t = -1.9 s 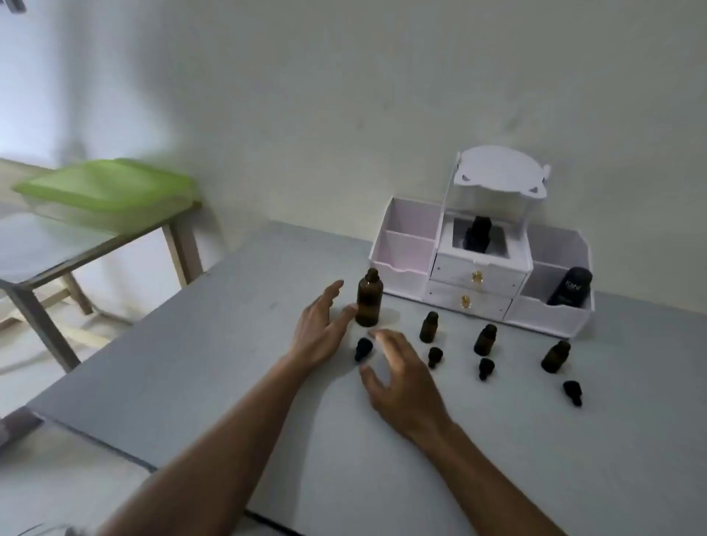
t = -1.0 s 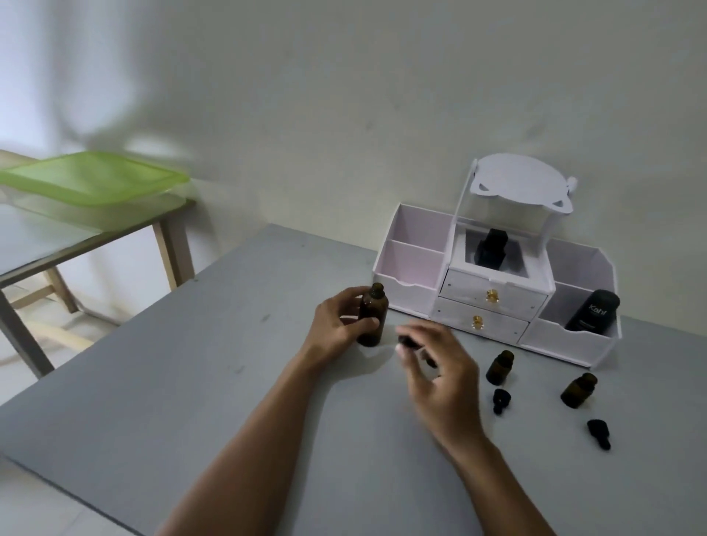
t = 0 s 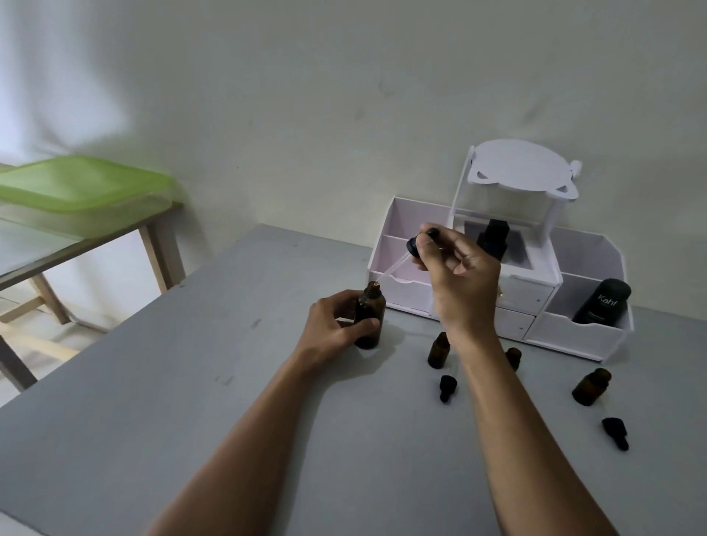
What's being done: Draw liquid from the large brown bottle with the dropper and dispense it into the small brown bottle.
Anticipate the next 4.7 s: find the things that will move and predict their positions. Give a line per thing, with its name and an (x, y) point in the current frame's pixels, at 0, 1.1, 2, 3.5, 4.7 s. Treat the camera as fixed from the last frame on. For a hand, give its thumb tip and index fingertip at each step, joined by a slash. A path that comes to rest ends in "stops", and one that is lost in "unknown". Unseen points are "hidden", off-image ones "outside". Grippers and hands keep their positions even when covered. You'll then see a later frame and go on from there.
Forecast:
long glass dropper with black cap: (418, 246) (372, 289) (390, 238) (480, 283) (484, 275)
left hand: (372, 322)/(375, 302) (366, 326)/(372, 301) (366, 324)/(365, 280) (439, 356)/(436, 328) (444, 350)/(435, 317)
right hand: (424, 239)/(424, 230) (372, 274)/(371, 269) (393, 225)/(391, 221) (475, 266)/(476, 263) (482, 255)/(482, 251)

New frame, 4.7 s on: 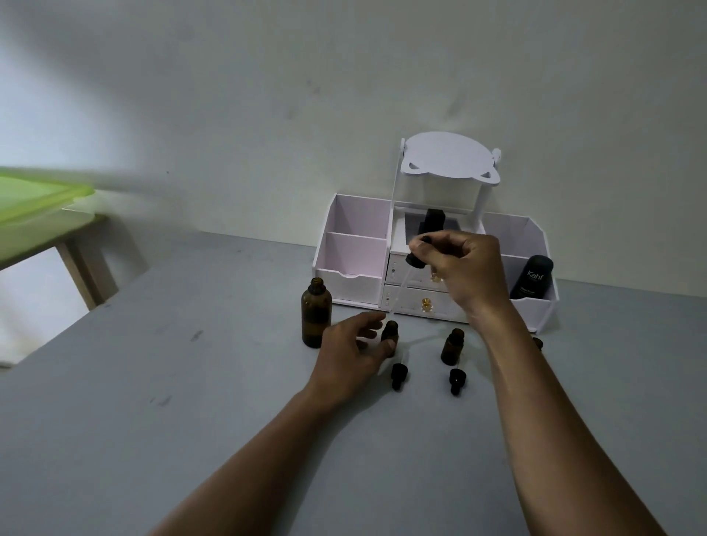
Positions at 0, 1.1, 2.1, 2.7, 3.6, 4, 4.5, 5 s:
long glass dropper with black cap: (416, 259) (349, 236) (315, 284) (316, 284) (420, 233) (423, 255) (416, 267) (413, 272)
left hand: (391, 339)/(382, 307) (317, 327)/(316, 294) (315, 324)/(315, 294) (316, 326)/(314, 296) (362, 310)/(360, 298) (399, 341)/(384, 307) (391, 343)/(389, 320) (389, 345)/(387, 320)
right hand: (416, 240)/(415, 236) (353, 220)/(350, 219) (313, 269)/(311, 269) (315, 268)/(313, 268) (419, 213)/(417, 208) (421, 238)/(422, 235) (412, 251)/(411, 248) (411, 255)/(411, 251)

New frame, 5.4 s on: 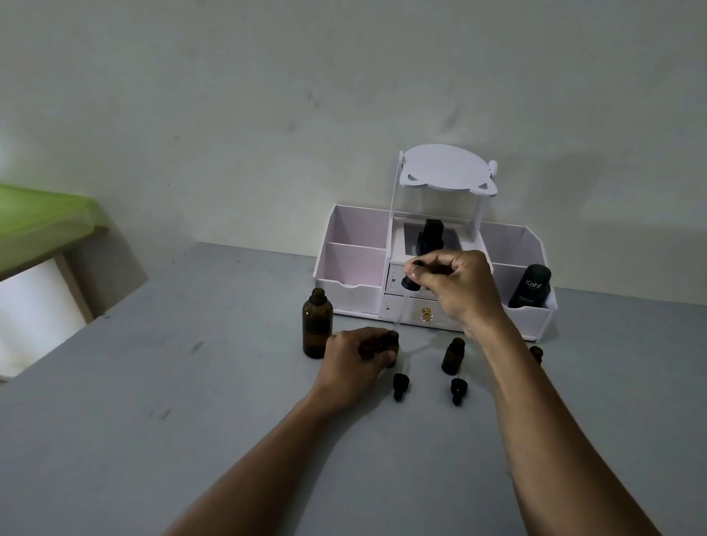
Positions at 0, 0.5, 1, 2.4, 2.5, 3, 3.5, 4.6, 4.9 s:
long glass dropper with black cap: (411, 282) (424, 250) (363, 239) (316, 294) (316, 295) (316, 278) (396, 220) (411, 281) (408, 283)
left hand: (389, 353)/(385, 326) (376, 335)/(374, 309) (317, 333)/(314, 298) (314, 333)/(316, 307) (315, 333)/(315, 306) (314, 335)/(317, 305) (332, 309)/(326, 292) (388, 352)/(388, 330) (387, 352)/(388, 331)
right hand: (409, 266)/(408, 261) (425, 230)/(426, 226) (366, 224)/(364, 219) (311, 277)/(310, 279) (311, 277)/(310, 279) (311, 264)/(311, 263) (398, 202)/(397, 198) (406, 264)/(406, 263) (405, 266)/(406, 265)

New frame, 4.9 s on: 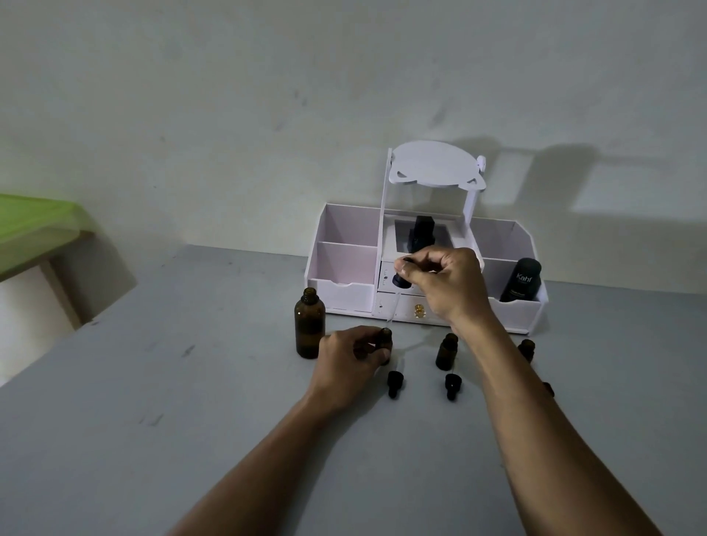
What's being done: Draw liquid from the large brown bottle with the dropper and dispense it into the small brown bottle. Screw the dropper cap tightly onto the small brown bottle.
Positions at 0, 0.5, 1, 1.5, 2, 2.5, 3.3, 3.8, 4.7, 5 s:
long glass dropper with black cap: (402, 280) (407, 240) (352, 240) (314, 261) (309, 291) stops
small black dropper cap: (394, 382) (394, 382) (394, 382) (394, 382) (394, 382) (401, 385) (386, 326) stops
left hand: (383, 349)/(384, 328) (358, 323)/(357, 306) (314, 330)/(308, 301) (312, 332)/(310, 305) (304, 304)/(292, 284) (374, 347)/(374, 314) (381, 352)/(385, 329) stops
right hand: (399, 262)/(399, 261) (408, 222)/(407, 219) (356, 230)/(360, 219) (316, 254)/(314, 235) (363, 311)/(350, 295) (405, 396)/(382, 391) (385, 327)/(388, 318) (381, 333)/(379, 314) (384, 324)/(384, 308) (381, 323)/(385, 306)

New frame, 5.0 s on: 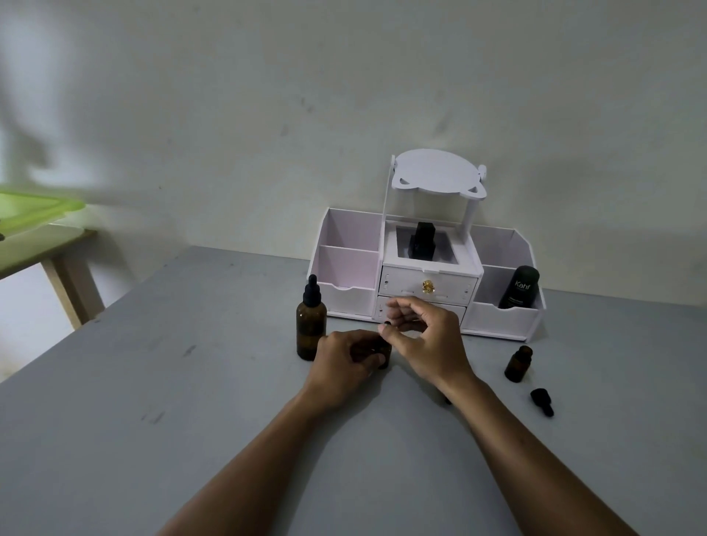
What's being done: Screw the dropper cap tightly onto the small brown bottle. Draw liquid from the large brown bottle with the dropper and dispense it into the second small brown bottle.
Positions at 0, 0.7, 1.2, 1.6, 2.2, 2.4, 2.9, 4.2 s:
long glass dropper with black cap: (312, 294) (312, 294) (312, 294) (312, 294) (312, 293) (313, 294) (312, 297) (450, 236)
left hand: (381, 355)/(384, 334) (380, 355)/(385, 333) (380, 354)/(385, 332) (360, 336)/(357, 320) (315, 335)/(310, 305) (313, 336)/(315, 309) (314, 337)/(314, 309) (360, 317)/(356, 304)
right hand: (382, 326)/(386, 310) (384, 330)/(384, 316) (380, 332)/(383, 319) (377, 323)/(383, 302) (306, 282)/(318, 263) (305, 287)/(311, 277) (308, 284)/(306, 283) (446, 217)/(447, 214)

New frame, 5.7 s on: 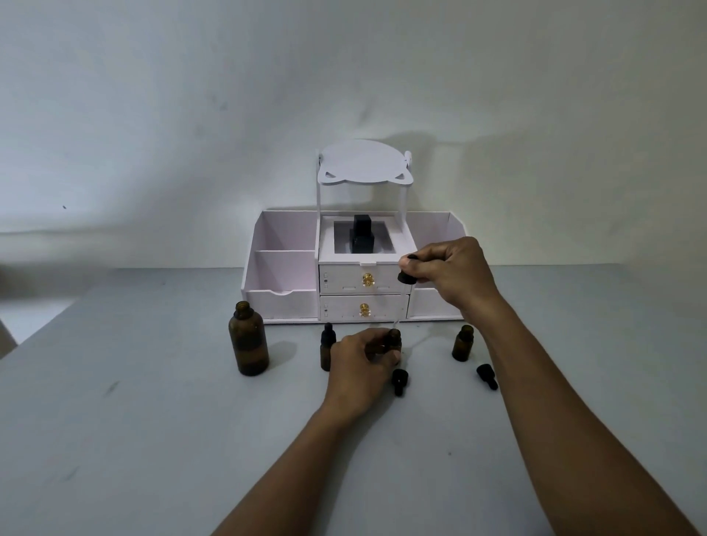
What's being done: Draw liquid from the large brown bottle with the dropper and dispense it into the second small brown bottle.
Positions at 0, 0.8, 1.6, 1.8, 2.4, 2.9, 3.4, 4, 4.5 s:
long glass dropper with black cap: (408, 275) (393, 253) (266, 257) (251, 258) (241, 310) (241, 309) (246, 252) (403, 254) (416, 269)
left hand: (394, 352)/(391, 330) (373, 351)/(361, 323) (248, 354)/(242, 319) (250, 351)/(244, 319) (252, 349)/(243, 319) (251, 348)/(243, 318) (241, 336)/(225, 302) (369, 343)/(363, 315) (401, 348)/(381, 320)
right hand: (400, 260)/(402, 261) (387, 237)/(386, 231) (267, 244)/(264, 238) (249, 245)/(249, 238) (233, 294)/(234, 292) (232, 292)/(232, 291) (240, 238)/(243, 227) (398, 234)/(399, 234) (410, 254)/(410, 252)

